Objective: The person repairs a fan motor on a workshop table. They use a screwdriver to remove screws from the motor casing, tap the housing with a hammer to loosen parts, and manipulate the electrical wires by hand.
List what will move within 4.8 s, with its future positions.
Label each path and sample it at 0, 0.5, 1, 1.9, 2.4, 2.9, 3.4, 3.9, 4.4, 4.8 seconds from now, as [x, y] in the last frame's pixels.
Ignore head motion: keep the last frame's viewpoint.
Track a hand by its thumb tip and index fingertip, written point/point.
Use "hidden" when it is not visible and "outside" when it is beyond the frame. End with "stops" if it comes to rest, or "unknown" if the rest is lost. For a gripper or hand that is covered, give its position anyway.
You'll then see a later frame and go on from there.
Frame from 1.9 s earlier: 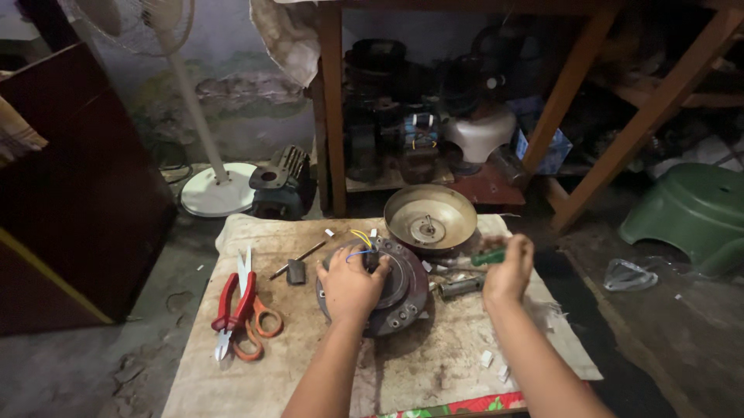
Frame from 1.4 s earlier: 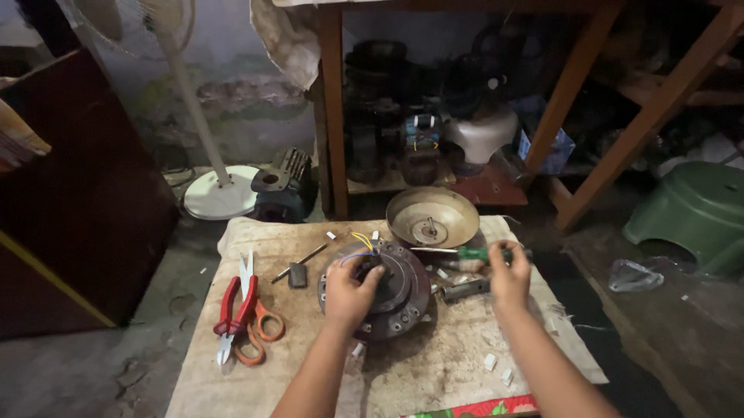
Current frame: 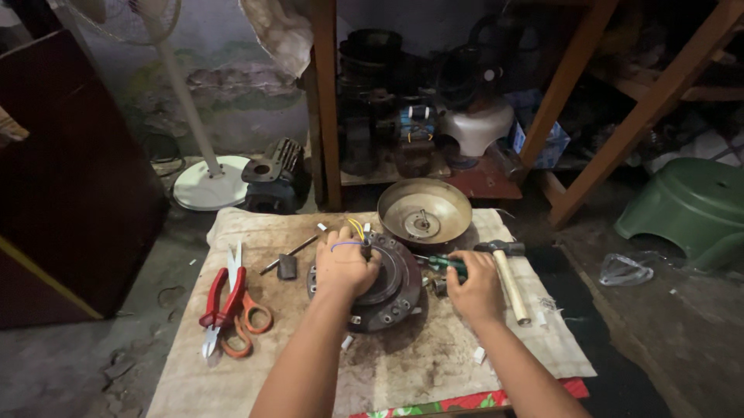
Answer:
round dark fan motor with wires: [371, 284] [379, 284] [345, 269] [306, 267] [302, 267] [304, 267] [305, 267] hidden hidden hidden
green-handled screwdriver: [445, 262] [468, 265] [473, 282] [460, 264] [429, 260] [389, 263] stops
wooden-handled hammer: [508, 279] [508, 279] [508, 279] [508, 279] [508, 279] [514, 266] [358, 215] [331, 233] [340, 218] [338, 252]
left hand: [378, 256]/[360, 247] [370, 246]/[348, 250] [317, 243]/[321, 246] [297, 239]/[310, 236] [294, 250]/[306, 245] [295, 249]/[307, 243] [296, 248]/[307, 239] unknown
right hand: [450, 268]/[453, 257] [453, 267]/[458, 256] [458, 265]/[462, 257] [465, 266]/[470, 254] [474, 267]/[479, 253] [519, 267]/[521, 280] [372, 229]/[362, 246] [343, 245]/[336, 263] [357, 233]/[346, 246] [350, 267]/[346, 283]

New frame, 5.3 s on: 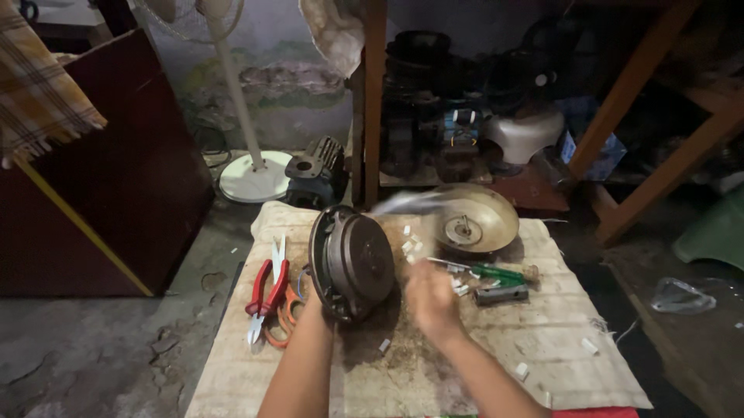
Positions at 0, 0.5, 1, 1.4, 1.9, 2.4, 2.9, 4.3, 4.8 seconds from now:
wooden-handled hammer: [418, 244] [521, 242] [540, 220] [474, 247] [431, 301] [422, 307] [423, 310] [545, 257] [552, 252]
right hand: [419, 256]/[405, 280] [517, 257]/[476, 256] [537, 237]/[498, 241] [484, 265]/[464, 275] [444, 319]/[428, 338] [433, 323]/[427, 338] [436, 327]/[429, 342] [537, 267]/[503, 264] [550, 262]/[521, 266]

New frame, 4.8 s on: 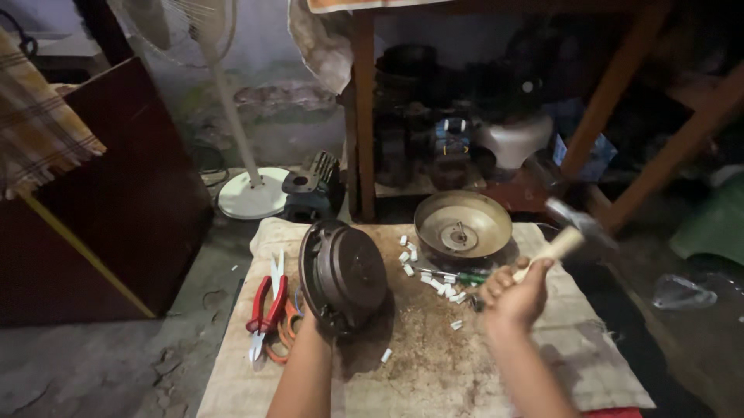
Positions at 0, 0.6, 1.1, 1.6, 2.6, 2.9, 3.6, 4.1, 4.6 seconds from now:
green-handled screwdriver: [459, 276] [459, 276] [459, 276] [459, 276] [463, 272] [482, 276] [511, 286] stops
wooden-handled hammer: [546, 254] [544, 271] [560, 280] [482, 277] [463, 315] [463, 315] [485, 315] [580, 293] [609, 287]
right hand: [545, 264]/[518, 269] [522, 260]/[492, 271] [560, 281]/[517, 283] [479, 295]/[482, 294] [475, 278]/[480, 269] [501, 283]/[502, 281] [474, 334]/[486, 324] [582, 307]/[574, 288] [538, 298]/[544, 287]

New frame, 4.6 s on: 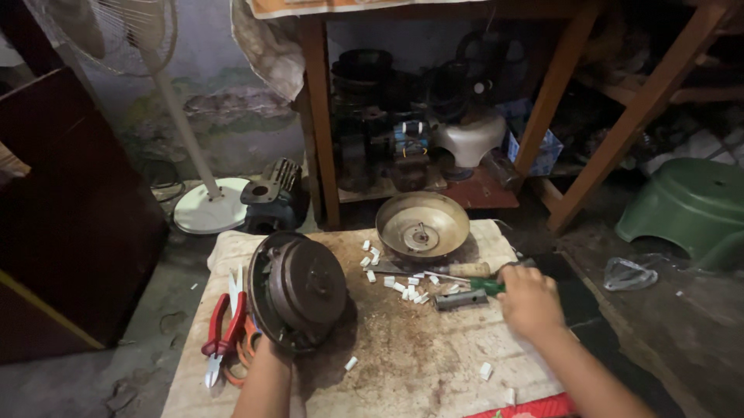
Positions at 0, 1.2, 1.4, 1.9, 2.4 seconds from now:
round dark fan motor with wires: hidden [347, 278] [357, 299] [352, 312] [349, 314]
green-handled screwdriver: [474, 283] [428, 270] [430, 271] [422, 272] [423, 273]
right hand: [498, 295]/[503, 283] [432, 273]/[443, 266] [434, 275]/[445, 268] [428, 276]/[437, 268] [431, 275]/[437, 266]

